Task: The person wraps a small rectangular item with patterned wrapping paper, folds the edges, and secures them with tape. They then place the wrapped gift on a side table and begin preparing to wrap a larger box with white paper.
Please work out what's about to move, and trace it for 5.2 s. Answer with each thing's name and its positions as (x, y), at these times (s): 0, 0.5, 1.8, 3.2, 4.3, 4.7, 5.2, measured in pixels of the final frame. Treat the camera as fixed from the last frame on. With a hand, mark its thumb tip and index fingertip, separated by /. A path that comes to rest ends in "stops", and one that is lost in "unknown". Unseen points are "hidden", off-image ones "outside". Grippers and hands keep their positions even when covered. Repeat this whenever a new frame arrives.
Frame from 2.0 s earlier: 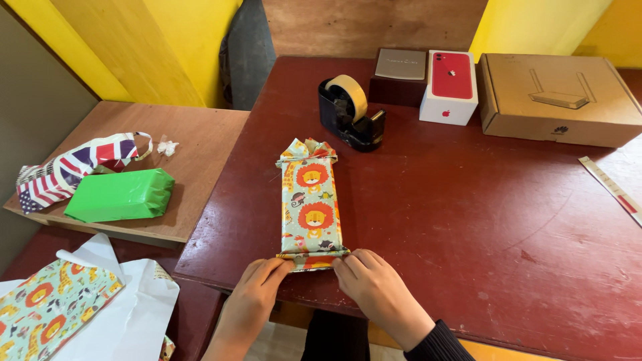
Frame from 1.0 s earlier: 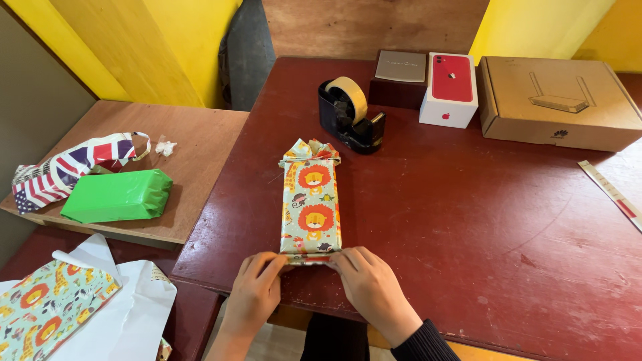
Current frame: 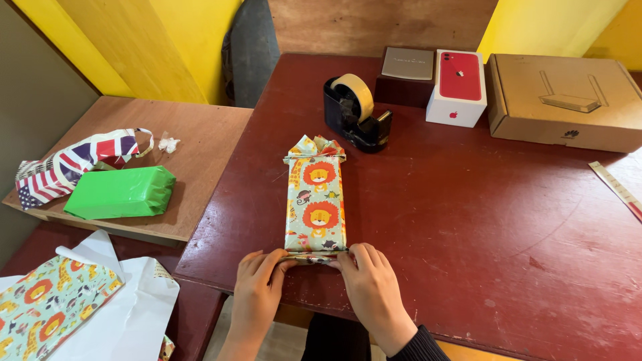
black tape dispenser with tape roll: (355, 115) (355, 115) (355, 115) (355, 115) (373, 158) stops
left hand: (288, 262)/(284, 251) (284, 252)/(272, 242) (299, 263)/(285, 258) (299, 260)/(311, 220) (294, 259)/(312, 216) stops
right hand: (336, 262)/(342, 255) (332, 251)/(349, 234) (337, 263)/(344, 221) (371, 136)/(399, 106) (393, 157)/(396, 162) (396, 157)/(399, 149) (398, 157)/(400, 147)

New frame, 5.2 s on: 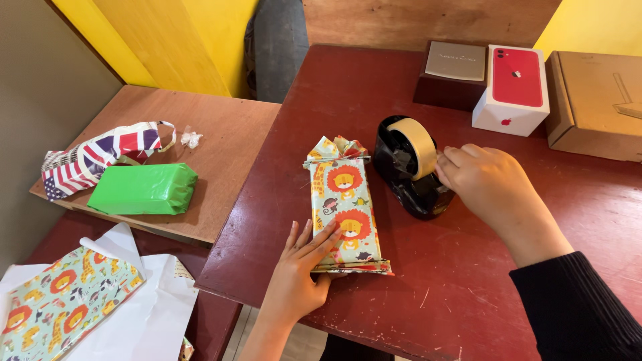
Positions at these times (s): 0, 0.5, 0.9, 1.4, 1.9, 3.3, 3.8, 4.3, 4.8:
left hand: (322, 274)/(342, 229) (321, 272)/(341, 226) (361, 234)/(366, 173) (404, 180)/(415, 129) (414, 175)/(402, 129) stops
right hand: (440, 171)/(444, 159) (442, 168)/(448, 161) (437, 172)/(439, 172) (445, 166)/(444, 164) (444, 150)/(437, 161) (430, 139)/(427, 153) (431, 135)/(429, 148) (429, 144)/(434, 153) (433, 132)/(430, 148)

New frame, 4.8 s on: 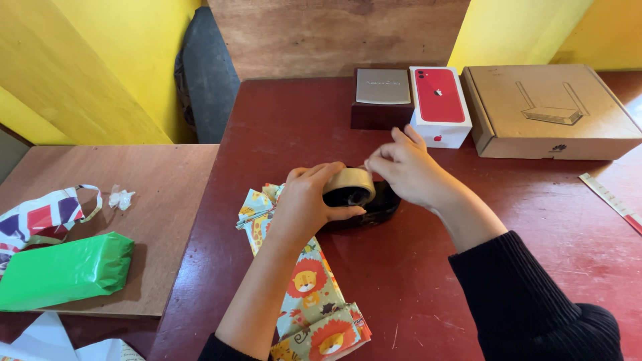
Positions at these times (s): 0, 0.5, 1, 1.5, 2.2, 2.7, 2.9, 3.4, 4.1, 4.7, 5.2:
gift wrapped in lion-print paper: (297, 265) (297, 265) (297, 265) (297, 265) (286, 271) (288, 266) (288, 265) (289, 260) stops
black tape dispenser with tape roll: (353, 200) (354, 198) (354, 198) (354, 199) (345, 211) stops
strip of clear tape: hidden (383, 174) (411, 172) (411, 171) hidden hidden hidden hidden hidden hidden hidden
left hand: (361, 214)/(341, 166) (362, 214)/(347, 159) (361, 211)/(353, 158) (362, 211)/(353, 159) (296, 358)/(290, 314) (286, 338)/(268, 326) (285, 340)/(268, 330) (293, 336)/(272, 326) (293, 333)/(268, 342) (288, 328)/(271, 341) (288, 326)/(273, 337)
right hand: (369, 162)/(370, 176) (396, 169)/(398, 171) (429, 165)/(428, 168) (448, 158)/(450, 176) (331, 357)/(322, 322) (336, 323)/(340, 309) (341, 320)/(341, 309) (343, 298)/(344, 287) (335, 303)/(343, 291) (334, 296)/(342, 286) (319, 310)/(312, 280)

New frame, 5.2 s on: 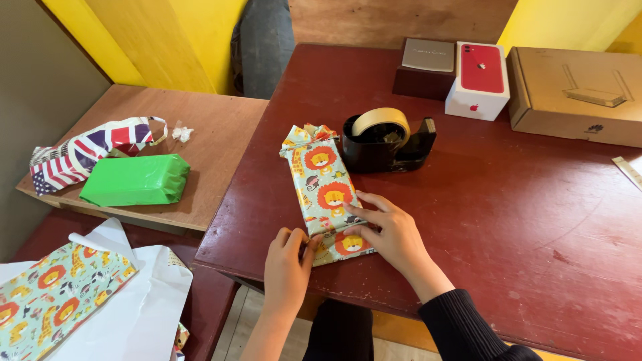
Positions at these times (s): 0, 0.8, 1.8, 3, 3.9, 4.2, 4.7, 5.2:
left hand: (319, 238)/(305, 245) (331, 233)/(331, 208) (321, 257)/(322, 243) (331, 237)/(330, 207) (331, 236)/(332, 208) (329, 235)/(331, 209) (328, 235)/(329, 209) (332, 236)/(335, 209)
right hand: (347, 230)/(345, 204) (353, 227)/(347, 206) (356, 247)/(351, 237) (355, 231)/(353, 212) (354, 231)/(352, 211) (355, 226)/(353, 211) (352, 225)/(352, 209) (459, 139)/(461, 132)

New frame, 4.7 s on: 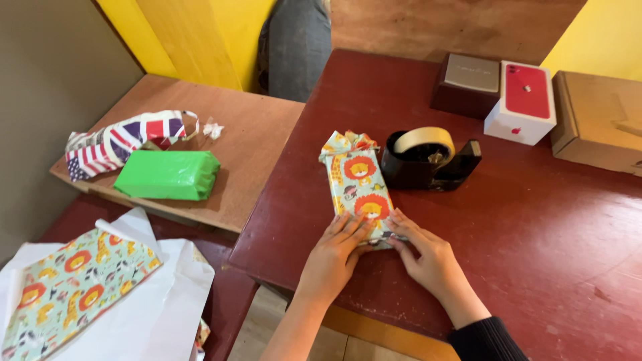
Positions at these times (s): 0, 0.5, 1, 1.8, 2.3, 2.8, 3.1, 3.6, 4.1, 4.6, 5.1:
strip of clear tape: hidden hidden hidden (470, 162) (468, 164) (470, 164) (474, 160) (474, 162) (491, 154) (450, 286) (380, 263)
left hand: (364, 248)/(368, 222) (369, 249)/(375, 223) (362, 254)/(368, 225) (355, 254)/(363, 224) (349, 254)/(360, 224) (352, 252)/(359, 225) (349, 253)/(358, 225) (351, 253)/(360, 224) (350, 255)/(359, 226) (357, 252)/(362, 226) (356, 256)/(362, 229)
right hand: (390, 240)/(391, 224) (508, 163)/(510, 156) (477, 166)/(466, 160) (475, 148)/(467, 168) (473, 155)/(476, 167) (475, 155)/(478, 164) (485, 150)/(488, 164) (478, 153)/(491, 165) (500, 142)/(509, 158) (469, 293)/(465, 282) (388, 264)/(389, 257)

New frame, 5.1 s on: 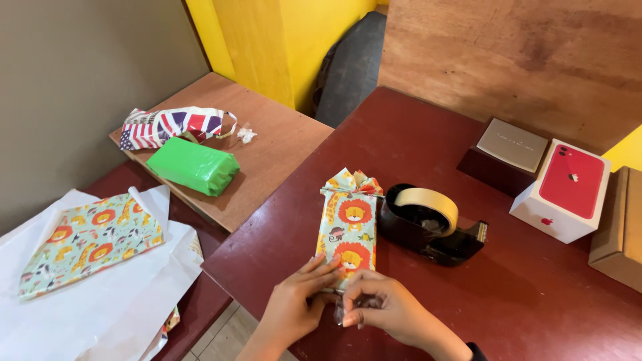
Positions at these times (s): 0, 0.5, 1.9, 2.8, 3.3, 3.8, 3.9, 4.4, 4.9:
strip of clear tape: (340, 315) (344, 310) (322, 311) (327, 296) (332, 293) (332, 303) (331, 302) (327, 296) (326, 295)
left hand: (325, 298)/(338, 272) (323, 309)/(340, 280) (311, 306)/(308, 297) (319, 295)/(315, 283) (319, 298)/(325, 283) (324, 303)/(318, 292) (325, 302)/(318, 290) (316, 295)/(316, 288) (316, 293)/(316, 283)
right hand: (348, 319)/(352, 312) (351, 320)/(352, 309) (339, 311)/(345, 296) (337, 309)/(351, 275) (341, 309)/(350, 277) (354, 296)/(351, 275) (345, 301)/(350, 276) (339, 301)/(351, 276) (339, 298)/(353, 280)

